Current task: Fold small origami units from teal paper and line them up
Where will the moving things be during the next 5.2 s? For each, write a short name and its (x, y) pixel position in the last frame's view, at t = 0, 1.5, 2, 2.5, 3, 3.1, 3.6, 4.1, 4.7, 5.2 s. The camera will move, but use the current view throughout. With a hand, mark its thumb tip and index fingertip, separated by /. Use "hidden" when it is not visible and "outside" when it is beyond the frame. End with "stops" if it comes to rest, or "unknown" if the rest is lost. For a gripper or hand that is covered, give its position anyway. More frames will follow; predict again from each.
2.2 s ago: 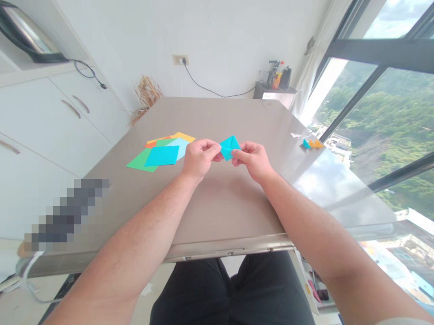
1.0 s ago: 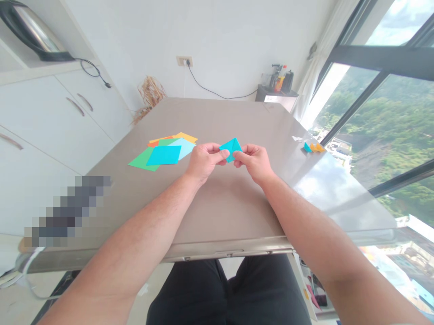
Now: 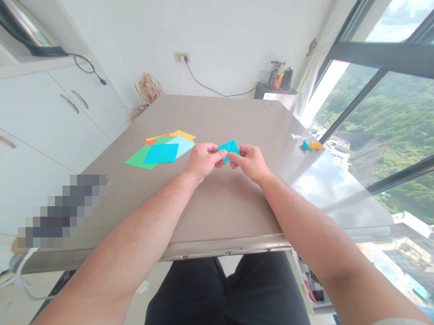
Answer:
left hand: (228, 152)/(224, 156) (223, 142)/(219, 151) (234, 156)/(235, 156) (225, 151)/(223, 150) (225, 152)/(226, 148) (225, 152)/(225, 148) (222, 152)/(221, 148) (226, 151)/(223, 148) (229, 152)/(225, 151) (228, 152)/(225, 152)
right hand: (227, 155)/(230, 159) (227, 151)/(231, 158) (229, 147)/(230, 149) (230, 155)/(232, 157) (229, 153)/(227, 154) (229, 153)/(226, 153) (234, 154)/(229, 150) (228, 153)/(228, 148) (228, 154)/(231, 154) (227, 154)/(232, 155)

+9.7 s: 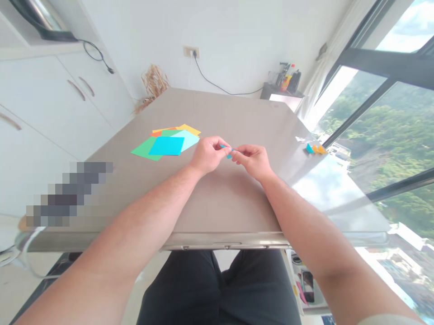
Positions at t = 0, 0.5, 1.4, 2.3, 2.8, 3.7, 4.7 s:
left hand: (232, 149)/(229, 152) (231, 145)/(226, 149) (220, 140)/(223, 140) (234, 148)/(233, 144) (235, 151)/(235, 146) (227, 149)/(230, 139) (237, 156)/(230, 157)

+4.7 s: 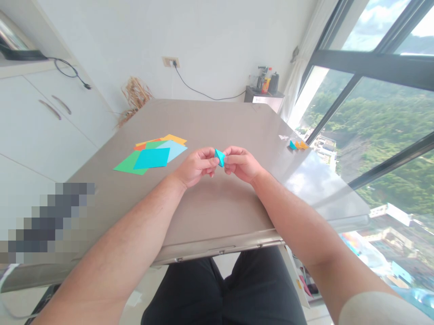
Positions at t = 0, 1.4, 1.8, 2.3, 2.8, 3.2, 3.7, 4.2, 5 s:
left hand: (222, 161)/(216, 163) (220, 156)/(214, 159) (219, 154)/(214, 152) (219, 153)/(217, 148) (215, 151)/(214, 149) (214, 151)/(214, 150) (213, 151)/(212, 148) (212, 150)/(210, 147) (217, 153)/(217, 150)
right hand: (224, 161)/(225, 158) (218, 155)/(223, 160) (217, 154)/(223, 155) (217, 156)/(223, 155) (212, 157)/(219, 156) (213, 157)/(221, 163) (212, 161)/(219, 165) (213, 163)/(219, 165) (214, 157)/(220, 159)

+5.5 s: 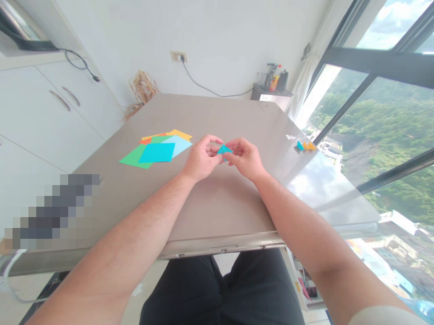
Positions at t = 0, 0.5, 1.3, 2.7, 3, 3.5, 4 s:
left hand: (229, 158)/(223, 145) (229, 155)/(224, 151) (228, 149)/(223, 148) (225, 149)/(217, 143) stops
right hand: (224, 154)/(228, 148) (222, 154)/(229, 153) (233, 153)/(229, 148) (225, 153)/(229, 146) (222, 148)/(227, 152) (223, 150)/(229, 155) (222, 152)/(226, 156)

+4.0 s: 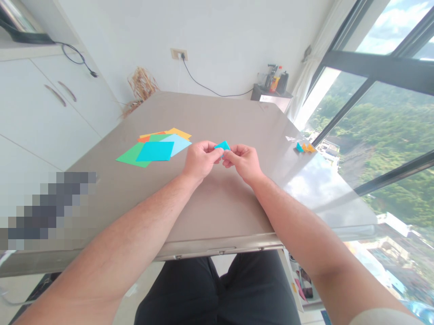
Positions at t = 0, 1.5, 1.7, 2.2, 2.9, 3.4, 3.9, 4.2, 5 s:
folded teal origami paper: (223, 146) (223, 146) (227, 145) (226, 154) (224, 155) (223, 152) (224, 151) (225, 152) (224, 157)
right hand: (222, 152)/(225, 156) (222, 150)/(228, 153) (224, 148)/(227, 151) (222, 153)/(227, 156) (230, 157)/(228, 156) (224, 151)/(226, 152) (224, 151)/(226, 151) (224, 151)/(227, 152) (223, 155)/(227, 159)

